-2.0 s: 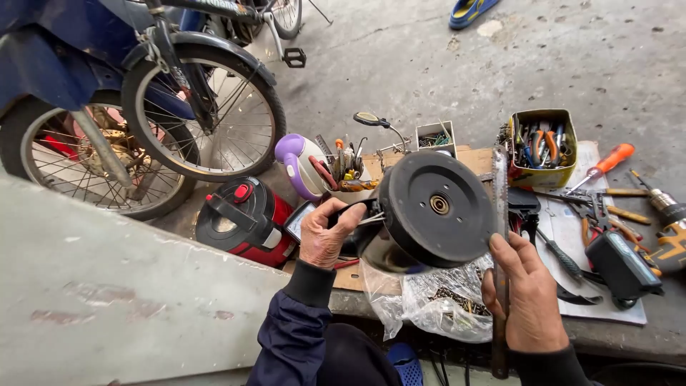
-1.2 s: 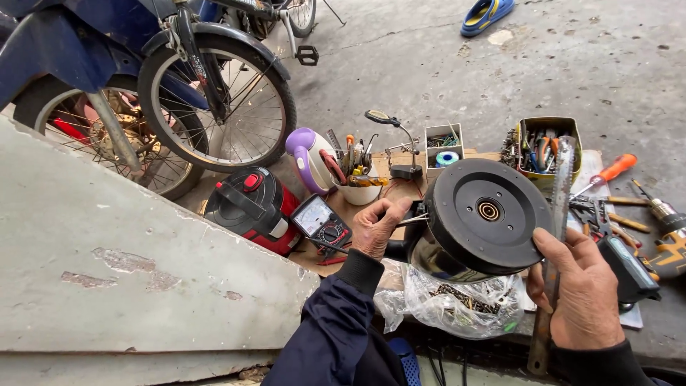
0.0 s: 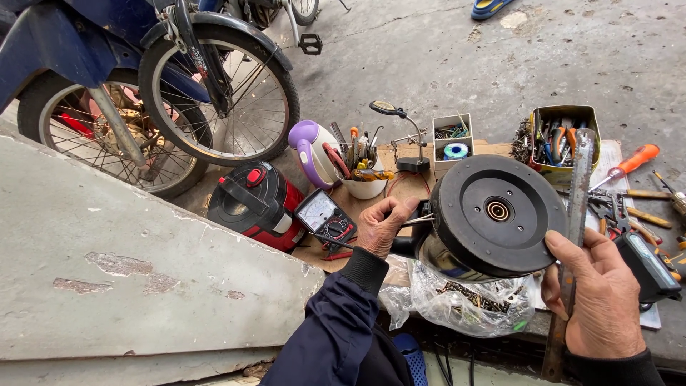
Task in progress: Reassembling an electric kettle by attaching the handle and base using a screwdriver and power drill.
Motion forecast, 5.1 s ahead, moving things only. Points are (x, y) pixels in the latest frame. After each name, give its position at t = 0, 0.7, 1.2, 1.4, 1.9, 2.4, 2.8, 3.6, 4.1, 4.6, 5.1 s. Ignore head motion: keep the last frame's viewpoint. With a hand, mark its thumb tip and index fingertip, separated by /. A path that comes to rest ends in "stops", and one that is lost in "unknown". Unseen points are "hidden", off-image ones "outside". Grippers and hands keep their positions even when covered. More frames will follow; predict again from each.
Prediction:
steel electric kettle with black base: (490, 222) (487, 223) (486, 220) (487, 219) (491, 219) (487, 220) (490, 225) (387, 222) (403, 241) (416, 258) (391, 260)
long flat metal file blade: (571, 253) (571, 253) (573, 250) (574, 251) (577, 252) (572, 250) (573, 250) (553, 229) (494, 280) (512, 268) (475, 272)
left hand: (415, 202)/(397, 223) (413, 201)/(395, 224) (409, 200)/(394, 221) (410, 199)/(395, 221) (413, 201)/(394, 222) (412, 201)/(393, 223) (421, 206)/(396, 232) (389, 223)/(393, 214) (465, 249)/(449, 237) (483, 266)/(479, 261) (451, 257)/(448, 264)
right hand: (553, 236)/(559, 229) (553, 236)/(560, 231) (554, 237)/(561, 231) (555, 238)/(560, 230) (558, 243)/(565, 236) (555, 245)/(563, 233) (558, 242)/(563, 233) (523, 230)/(524, 227) (479, 267)/(479, 259) (498, 264)/(497, 257) (462, 261)/(473, 252)

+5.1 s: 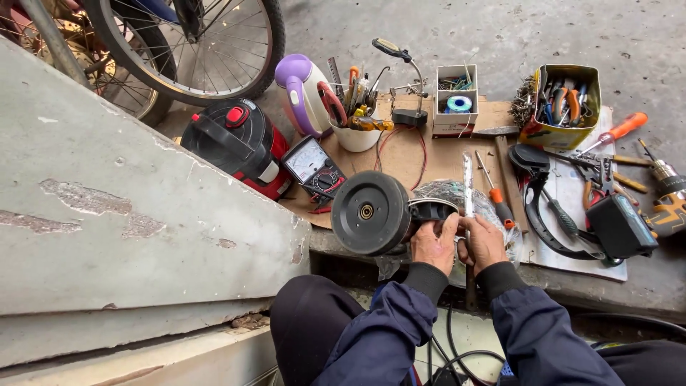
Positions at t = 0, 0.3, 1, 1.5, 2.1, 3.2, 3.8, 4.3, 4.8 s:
long flat metal file blade: (469, 231) (467, 220) (484, 215) (456, 222) (452, 210) (426, 166) (429, 198) (431, 229) (431, 227)
left hand: (455, 215)/(447, 222) (477, 267)/(466, 250) (416, 218)/(403, 183) (414, 196)/(403, 191) (413, 196)/(406, 197) (415, 194)/(408, 189) (413, 195)/(409, 190) (411, 196)/(405, 192) (412, 237)/(411, 202)
right hand: (459, 220)/(468, 212) (457, 215)/(459, 210) (474, 224)/(483, 187) (461, 250)/(463, 227) (438, 232)/(436, 219) (416, 192)/(421, 186) (423, 184)/(432, 178) (428, 251)/(433, 219) (439, 247)/(434, 224)

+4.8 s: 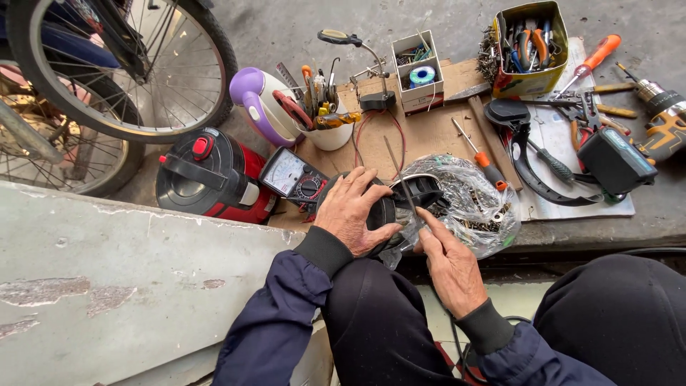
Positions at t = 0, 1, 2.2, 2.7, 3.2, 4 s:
steel electric kettle with black base: (381, 210) (386, 209) (368, 211) (364, 213) (363, 209) (357, 210)
long flat metal file blade: (414, 212) (439, 215) (376, 174) (388, 174) (399, 172) (391, 168)
left hand: (398, 226)/(388, 192) (395, 215)/(389, 186) (392, 209)/(378, 192) (393, 208)/(379, 193) (393, 203)/(382, 193) (393, 210)/(376, 184)
right hand: (425, 232)/(417, 208) (447, 224)/(436, 208) (399, 193)/(398, 183) (406, 196)/(398, 188) (397, 192)/(397, 191) (397, 192)/(394, 189)

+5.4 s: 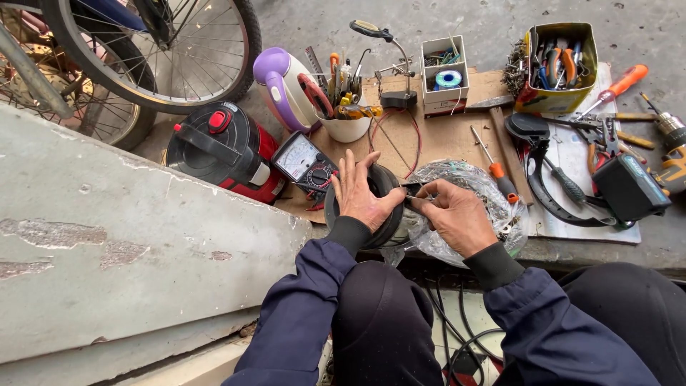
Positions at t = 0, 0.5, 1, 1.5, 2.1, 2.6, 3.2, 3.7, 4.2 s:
steel electric kettle with black base: (384, 210) (387, 208) (390, 208) (395, 208) (395, 207) (399, 219) (394, 220) (390, 196) (465, 209)
long flat metal file blade: (413, 177) (428, 197) (414, 207) (418, 211) (416, 208) (500, 187) (498, 206) (547, 266) (552, 186)
left hand: (406, 192)/(378, 154) (408, 196)/(378, 150) (407, 198)/(380, 149) (406, 196)/(381, 150) (408, 197)/(382, 151) (425, 203)/(414, 180) (426, 185)/(423, 185) (361, 170)/(367, 131) (421, 187)/(407, 186)
right hand: (414, 206)/(417, 200) (426, 190)/(425, 185) (426, 232)/(418, 212) (426, 232)/(419, 211) (425, 229)/(418, 209) (491, 206)/(483, 191) (496, 231)/(480, 218) (534, 255)/(517, 241) (540, 222)/(526, 192)

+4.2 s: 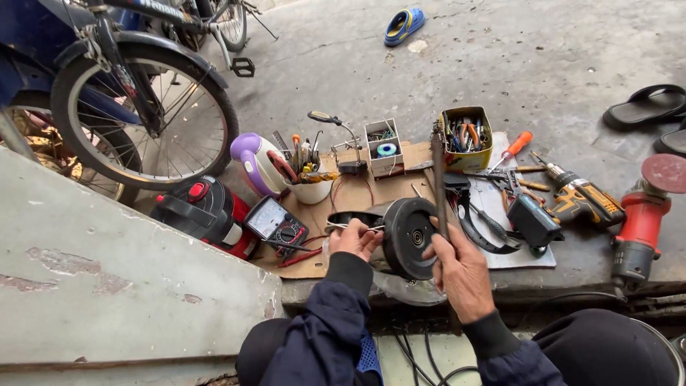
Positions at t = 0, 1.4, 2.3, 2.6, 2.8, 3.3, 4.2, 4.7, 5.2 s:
steel electric kettle with black base: (394, 238) (382, 224) (372, 220) (373, 219) (374, 219) (381, 220) (382, 236) stops
long flat metal file blade: (442, 209) (403, 193) (381, 226) (377, 230) (376, 235) (385, 241) (414, 258) (412, 255) (410, 250)
left hand: (363, 226)/(354, 227) (373, 244)/(364, 250) (349, 225)/(345, 242) (349, 224)/(346, 239) (351, 223)/(347, 238) (364, 221)/(361, 239) (391, 234)/(375, 244) (394, 232)/(385, 236) (394, 233)/(384, 244)
right hand: (437, 236)/(429, 217) (406, 220)/(393, 214) (394, 255)/(385, 230) (390, 260)/(381, 228) (388, 263)/(380, 228) (396, 265)/(387, 231) (421, 269)/(415, 245) (414, 260)/(413, 240) (413, 257)/(412, 236)

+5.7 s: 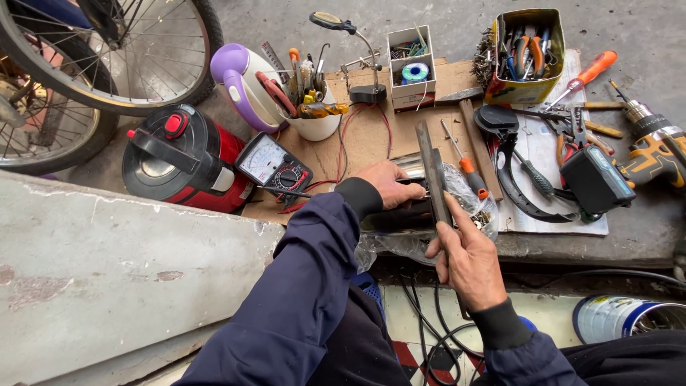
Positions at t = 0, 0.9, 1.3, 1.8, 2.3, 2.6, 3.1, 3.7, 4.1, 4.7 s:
long flat metal file blade: (442, 212) (439, 196) (440, 195) (437, 185) (437, 184) (437, 182) (441, 205) (440, 198) (441, 198) (439, 186)
left hand: (422, 195)/(410, 206) (428, 194)/(413, 207) (430, 189)/(415, 201) (429, 185)/(414, 199) (424, 185)/(412, 199) (425, 186)/(413, 200) (428, 180)/(412, 194) (426, 176)/(411, 192) (426, 179)/(413, 194) (427, 182)/(415, 196)
right hand: (443, 224)/(445, 194) (440, 205)/(445, 175) (439, 204)/(444, 176) (437, 194)/(441, 167) (437, 194)/(442, 166) (438, 195)/(444, 166) (443, 216)/(445, 187) (442, 206)/(443, 179) (443, 206)/(444, 180) (438, 194)/(441, 167)

